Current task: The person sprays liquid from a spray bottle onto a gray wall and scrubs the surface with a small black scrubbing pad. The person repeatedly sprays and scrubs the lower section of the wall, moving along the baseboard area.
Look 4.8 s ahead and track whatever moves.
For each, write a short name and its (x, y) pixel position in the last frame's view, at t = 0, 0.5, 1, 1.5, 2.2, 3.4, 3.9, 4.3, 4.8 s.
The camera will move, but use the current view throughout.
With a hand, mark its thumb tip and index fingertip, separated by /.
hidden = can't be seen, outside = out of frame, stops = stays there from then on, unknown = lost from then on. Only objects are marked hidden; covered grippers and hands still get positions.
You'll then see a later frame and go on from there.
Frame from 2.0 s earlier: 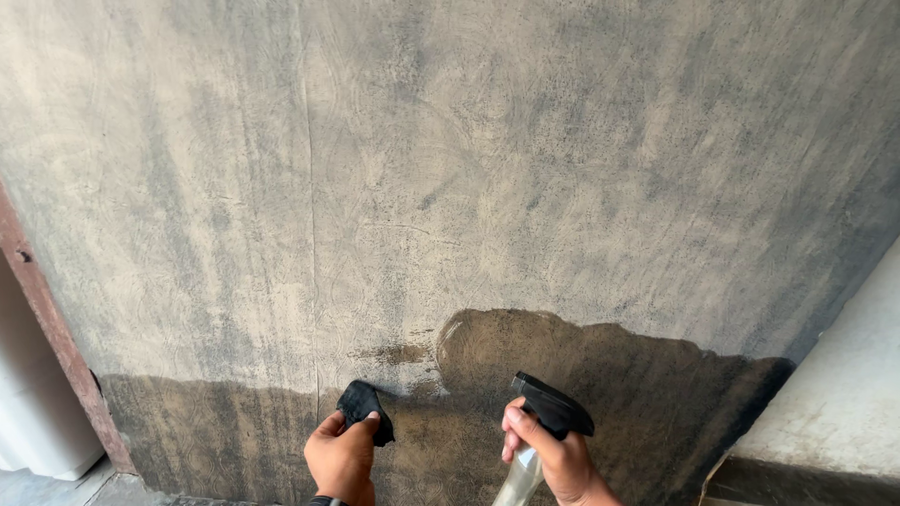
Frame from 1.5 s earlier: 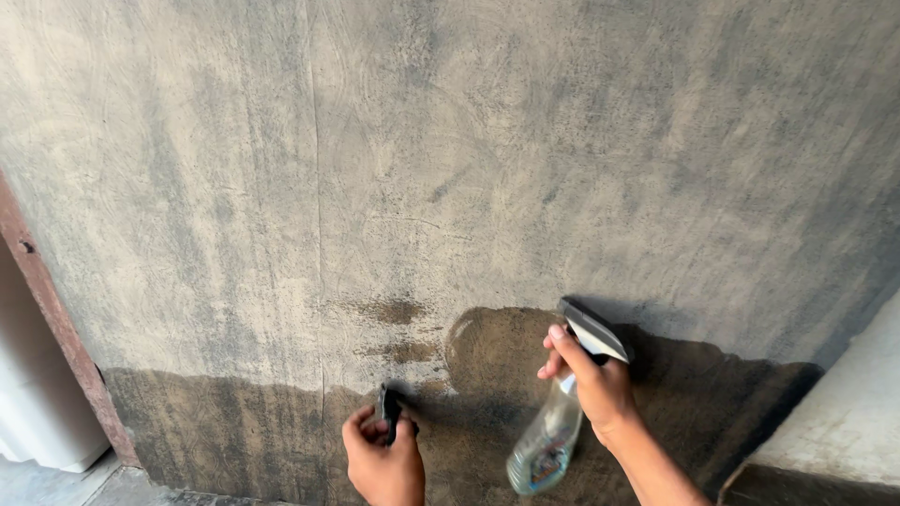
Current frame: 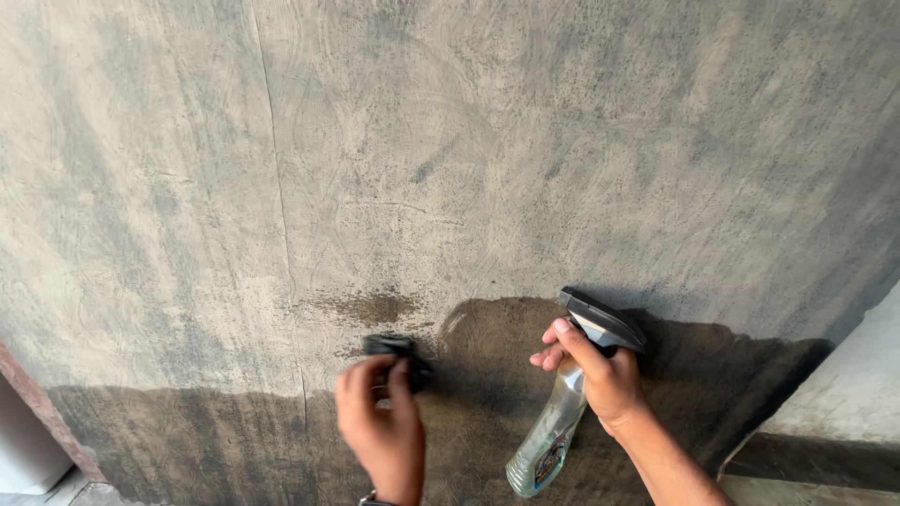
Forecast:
black scrubbing pad: (398, 360) (373, 353) (395, 342) (413, 328) (451, 339) (404, 305) (358, 304) (331, 315) (306, 322)
left hand: (399, 369)/(390, 364) (373, 360)/(363, 361) (399, 343)/(385, 340) (409, 334)/(390, 322) (446, 355)/(445, 343) (402, 311)/(387, 310) (353, 309)/(343, 306) (330, 320)/(318, 318) (304, 324)/(291, 323)

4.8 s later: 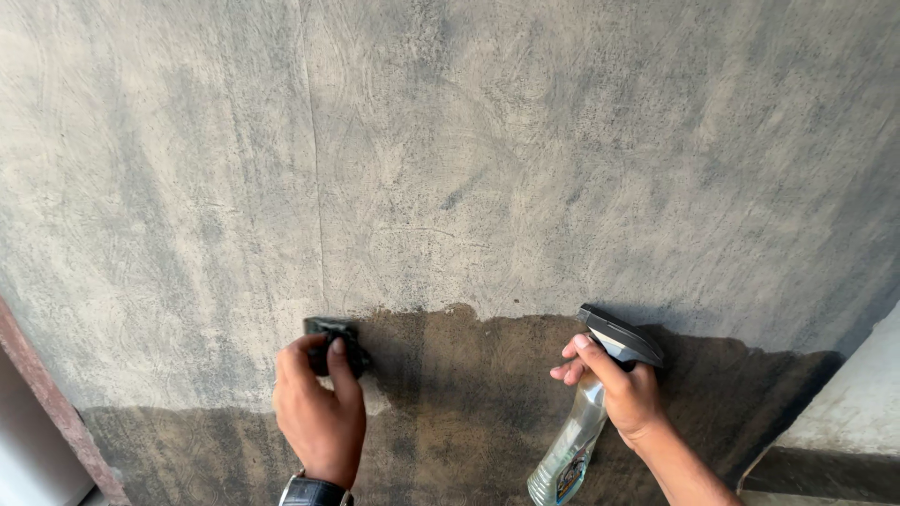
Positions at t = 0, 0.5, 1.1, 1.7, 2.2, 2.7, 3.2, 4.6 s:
black scrubbing pad: (336, 346) (337, 361) (362, 396) (392, 396) (380, 386) (358, 396) (354, 403) (391, 430)
clear spray bottle with black nozzle: (586, 409) (583, 408) (582, 408) (578, 406) (575, 406) (577, 405) (578, 407) (530, 453)
left hand: (335, 348)/(322, 347) (335, 354)/(322, 358) (360, 389)/(348, 393) (392, 402)/(381, 399) (376, 388)/(368, 389) (354, 389)/(345, 394) (345, 398)/(334, 400) (388, 426)/(378, 427)
right hand: (582, 341)/(571, 354) (579, 342)/(568, 355) (578, 340)/(567, 355) (575, 340)/(566, 354) (572, 341)/(563, 354) (575, 339)/(564, 354) (574, 341)/(565, 355) (512, 384)/(502, 400)

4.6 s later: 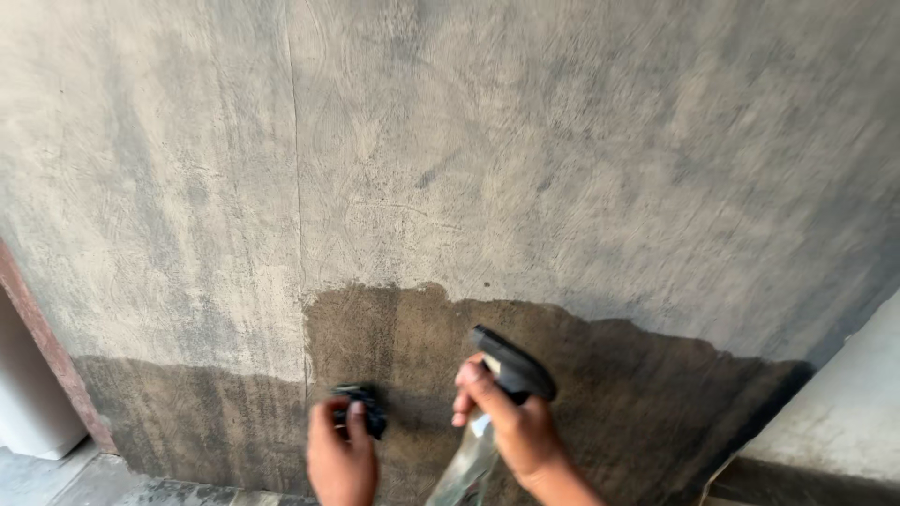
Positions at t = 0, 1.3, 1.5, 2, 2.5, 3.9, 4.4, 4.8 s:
black scrubbing pad: (359, 409) (260, 391) (243, 379) (267, 396) (289, 394) (230, 361) (253, 352) (251, 329)
clear spray bottle with black nozzle: (482, 436) (394, 447) (395, 427) (404, 401) (422, 378) (419, 377) stops
left hand: (355, 404)/(346, 405) (260, 383)/(246, 388) (237, 373)/(231, 375) (268, 388)/(258, 388) (288, 391)/(281, 390) (236, 360)/(222, 357) (255, 353)/(244, 349) (247, 333)/(235, 330)
right hand: (469, 367)/(461, 383) (387, 383)/(387, 391) (394, 357)/(396, 365) (412, 321)/(413, 326) (427, 308)/(418, 320) stops

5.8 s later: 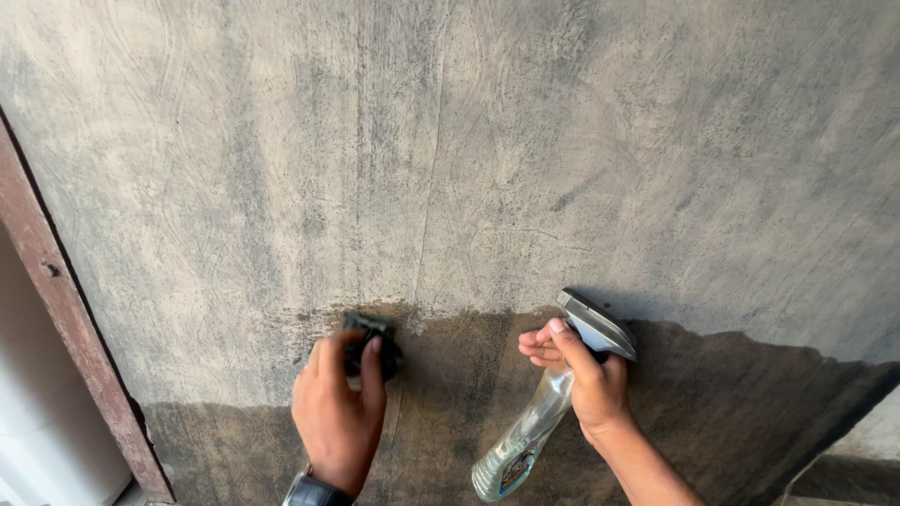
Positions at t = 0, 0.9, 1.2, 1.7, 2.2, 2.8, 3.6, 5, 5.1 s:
black scrubbing pad: (370, 346) (372, 322) (376, 346) (354, 343) (341, 355) (288, 338) (296, 441) (263, 410) (272, 421)
clear spray bottle with black nozzle: (551, 395) (552, 397) (550, 396) (549, 395) (550, 393) (550, 393) (470, 465) (403, 431) (413, 429)
left hand: (372, 345)/(358, 339) (372, 322)/(360, 322) (378, 355)/(366, 348) (357, 350)/(344, 346) (343, 360)/(333, 358) (287, 336)/(271, 337) (290, 437)/(275, 450) (262, 415)/(223, 436) (266, 419)/(234, 435)
right hand: (558, 323)/(542, 335) (557, 325)/(542, 338) (556, 323)/(541, 337) (556, 322)/(540, 336) (557, 322)/(542, 335) (559, 323)/(543, 336) (434, 451)/(436, 429) (368, 409)/(369, 414) (385, 404)/(381, 406)

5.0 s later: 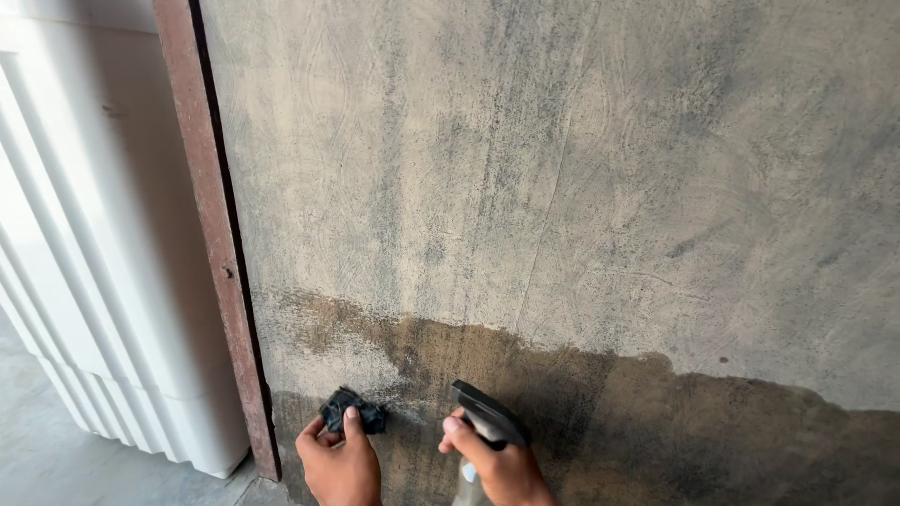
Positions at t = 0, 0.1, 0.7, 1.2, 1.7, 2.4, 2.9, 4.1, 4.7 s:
black scrubbing pad: (353, 412) (359, 423) (369, 432) (371, 429) (386, 388) (411, 408) (404, 392) (363, 325) (330, 322)
clear spray bottle with black nozzle: (478, 454) (487, 454) (489, 468) (480, 465) (500, 445) stops
left hand: (353, 416)/(320, 429) (356, 420)/(328, 430) (369, 430)/(354, 417) (370, 429)/(353, 414) (379, 391)/(367, 378) (400, 422)/(397, 400) (398, 406)/(393, 388) (356, 322)/(347, 316) (323, 312)/(309, 307)
right hand: (449, 426)/(448, 432) (464, 424)/(459, 427) (464, 422)/(464, 435) (460, 420)/(460, 433) (499, 379)/(494, 392) stops

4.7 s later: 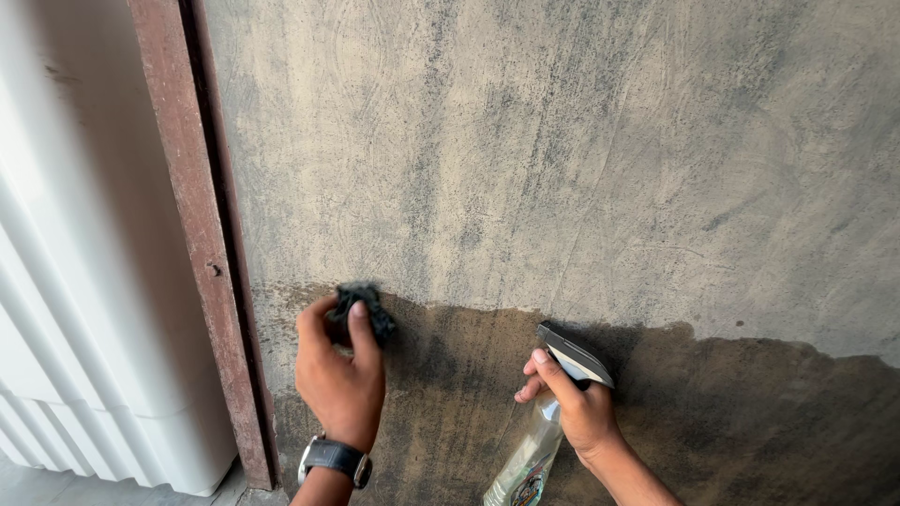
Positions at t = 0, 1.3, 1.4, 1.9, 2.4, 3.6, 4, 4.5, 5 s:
black scrubbing pad: (360, 315) (400, 381) (378, 375) (369, 386) (335, 392) (364, 400) (318, 385) (317, 374) (307, 372)
left hand: (353, 305)/(334, 300) (397, 378)/(380, 370) (373, 372)/(354, 365) (364, 384)/(345, 377) (332, 387)/(311, 382) (363, 395)/(345, 386) (311, 379)/(292, 377) (311, 365)/(291, 361) (300, 366)/(281, 361)

